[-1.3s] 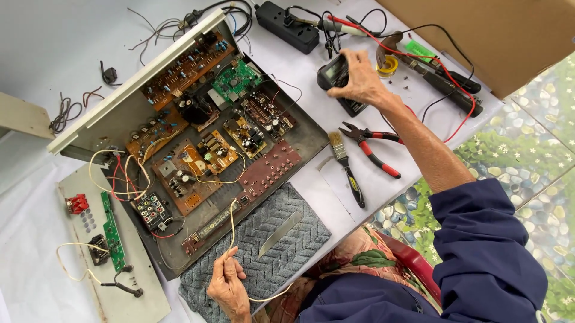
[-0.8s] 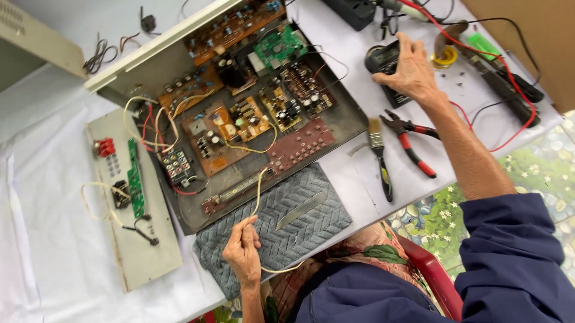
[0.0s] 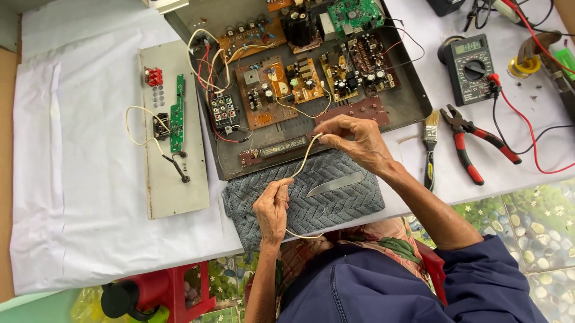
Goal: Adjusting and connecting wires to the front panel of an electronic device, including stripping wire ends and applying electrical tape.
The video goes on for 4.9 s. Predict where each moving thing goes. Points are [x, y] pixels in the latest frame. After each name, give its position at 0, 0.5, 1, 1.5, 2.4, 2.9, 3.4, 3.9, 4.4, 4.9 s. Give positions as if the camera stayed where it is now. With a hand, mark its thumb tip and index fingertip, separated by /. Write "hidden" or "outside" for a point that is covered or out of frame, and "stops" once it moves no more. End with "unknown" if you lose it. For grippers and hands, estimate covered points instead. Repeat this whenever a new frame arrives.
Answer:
cream-white wire: [280, 190] [283, 185] [287, 186] [268, 218] [270, 240] [264, 246] [297, 212] [314, 179] [318, 177] [333, 180]
left hand: [284, 184]/[294, 180] [287, 183]/[295, 179] [291, 185]/[295, 180] [316, 202]/[314, 188] [311, 199]/[312, 202] [315, 203]/[316, 208] [286, 219]/[286, 216] [260, 195]/[258, 190] [261, 186]/[262, 190] [272, 193]/[274, 198]
right hand: [321, 139]/[320, 133] [331, 140]/[328, 140] [331, 161]/[333, 158] [315, 194]/[316, 192] [313, 195]/[311, 195] [317, 198]/[320, 201] [357, 168]/[359, 171] [388, 147]/[393, 152] [375, 153]/[373, 143] [355, 176]/[345, 166]

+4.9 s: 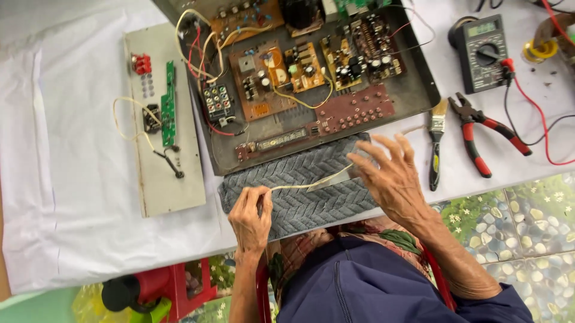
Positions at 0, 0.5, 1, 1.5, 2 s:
cream-white wire: [331, 177] [368, 177] [376, 170] [367, 168] hidden
flat metal knife blade: [334, 179] [334, 179] [334, 179] [334, 179] [380, 159]
left hand: [268, 193]/[270, 197] [301, 197]/[300, 199] [308, 198]/[305, 189] [319, 185]/[314, 176] [309, 190]/[307, 176]
right hand: [353, 172]/[343, 162] [334, 191]/[326, 186] [382, 173]/[382, 166] [352, 173]/[351, 169] [416, 158]/[419, 152]

